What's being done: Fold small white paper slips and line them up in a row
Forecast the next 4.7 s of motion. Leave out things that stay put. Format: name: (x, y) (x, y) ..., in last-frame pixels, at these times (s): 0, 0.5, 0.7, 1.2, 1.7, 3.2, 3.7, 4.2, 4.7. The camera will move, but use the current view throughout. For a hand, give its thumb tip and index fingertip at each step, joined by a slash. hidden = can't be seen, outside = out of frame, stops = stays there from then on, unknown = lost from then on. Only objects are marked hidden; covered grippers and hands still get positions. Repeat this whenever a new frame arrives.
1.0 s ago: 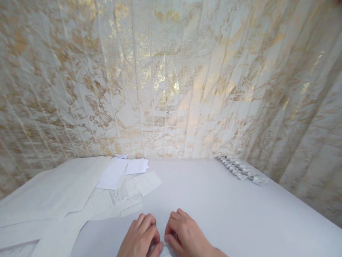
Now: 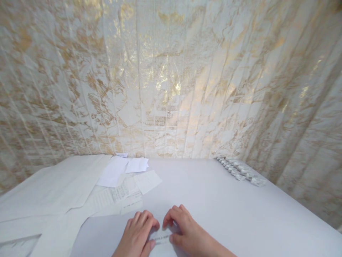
small white printed paper slip: (162, 241) (163, 237) (164, 229) (164, 241) (160, 226) (161, 226) (161, 226) (164, 226) (164, 225)
left hand: (150, 242)/(158, 233) (147, 243)/(156, 232) (157, 234)/(156, 229) (156, 240)/(157, 239) (153, 223)/(153, 232) (154, 220)/(155, 225) (151, 220)/(156, 223) (157, 229)/(159, 230) (154, 226)/(157, 230)
right hand: (177, 240)/(164, 231) (174, 245)/(167, 230) (166, 239)/(168, 233) (167, 229)/(167, 233) (167, 223)/(166, 222) (170, 223)/(163, 223) (173, 235)/(165, 233) (171, 232)/(161, 223) (174, 234)/(160, 221)

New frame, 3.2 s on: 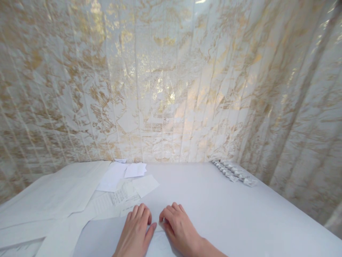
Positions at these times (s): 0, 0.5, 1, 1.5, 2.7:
small white printed paper slip: (159, 228) (158, 227) (162, 227) (162, 227) (165, 214)
left hand: (152, 221)/(153, 227) (149, 221)/(154, 225) (155, 230)/(157, 232) (152, 228)/(155, 232) (166, 221)/(163, 210)
right hand: (168, 224)/(160, 224) (170, 235)/(163, 234) (168, 232)/(159, 224) (171, 234)/(158, 223) (171, 219)/(162, 218)

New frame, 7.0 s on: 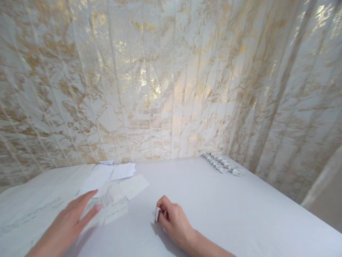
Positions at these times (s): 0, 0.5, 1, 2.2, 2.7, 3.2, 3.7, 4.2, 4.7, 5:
small white printed paper slip: (158, 214) (159, 210) (160, 218) (163, 222) (158, 214) (159, 213) (159, 215) (160, 219) (164, 224) (159, 223)
right hand: (162, 216)/(157, 214) (164, 213)/(157, 214) (156, 215)/(152, 224) (161, 217)/(153, 221) (159, 214)/(162, 222) (158, 213)/(162, 220) (158, 215)/(163, 222) (158, 224)/(155, 213) (162, 218)/(165, 222) (166, 216)/(160, 222)

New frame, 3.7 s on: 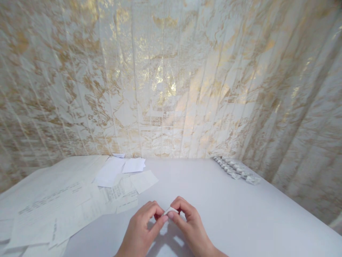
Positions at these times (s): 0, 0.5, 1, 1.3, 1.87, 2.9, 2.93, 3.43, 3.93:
small white printed paper slip: (169, 212) (170, 217) (173, 222) (169, 220) (166, 216) (168, 212) (168, 212) (167, 209) (165, 209)
left hand: (166, 215)/(161, 225) (165, 209)/(163, 226) (167, 212)/(169, 219) (169, 216)/(167, 219) (167, 214)/(167, 224) (165, 211)/(164, 225) (165, 212)/(164, 225) (165, 209)/(164, 225) (164, 210)/(166, 200)
right hand: (169, 212)/(172, 220) (168, 222)/(165, 209) (171, 216)/(174, 220) (176, 214)/(170, 220) (169, 213)/(168, 219) (169, 209)/(172, 219) (169, 208)/(172, 219) (169, 205)/(172, 218) (169, 208)/(169, 209)

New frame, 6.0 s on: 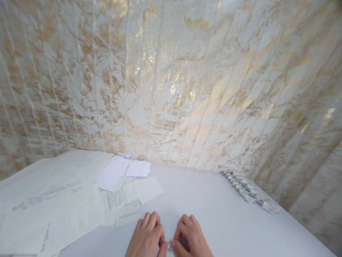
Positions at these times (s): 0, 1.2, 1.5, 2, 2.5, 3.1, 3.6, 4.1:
small white printed paper slip: (169, 247) (169, 241) (171, 239) (174, 235) (174, 247) (172, 242) (174, 238) (172, 237)
left hand: (158, 244)/(162, 246) (164, 242)/(166, 241) (162, 245)/(171, 234) (169, 237)/(167, 237) (164, 252)/(168, 252) (164, 239)/(168, 242) (164, 242)/(171, 237) (168, 240)/(169, 241)
right hand: (174, 243)/(174, 243) (176, 241)/(174, 240) (184, 246)/(174, 235) (177, 242)/(178, 238) (176, 246)/(174, 247) (178, 237)/(179, 240) (182, 244)/(173, 241) (180, 242)/(173, 238)

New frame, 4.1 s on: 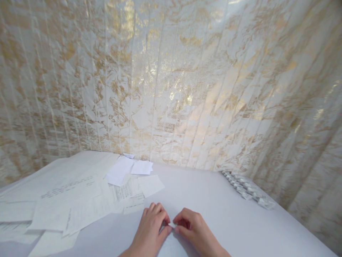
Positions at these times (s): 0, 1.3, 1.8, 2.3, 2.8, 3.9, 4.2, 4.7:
left hand: (168, 228)/(169, 229) (176, 225)/(173, 224) (177, 223)/(173, 224) (175, 226)/(169, 220) (178, 228)/(173, 227) (175, 223)/(170, 223) (173, 219)/(166, 224) (175, 217)/(170, 231)
right hand: (180, 230)/(173, 227) (171, 231)/(174, 224) (175, 224)/(174, 221) (175, 225)/(172, 227) (174, 223)/(178, 231) (178, 225)/(177, 220) (177, 225)/(175, 219) (172, 233)/(171, 229)

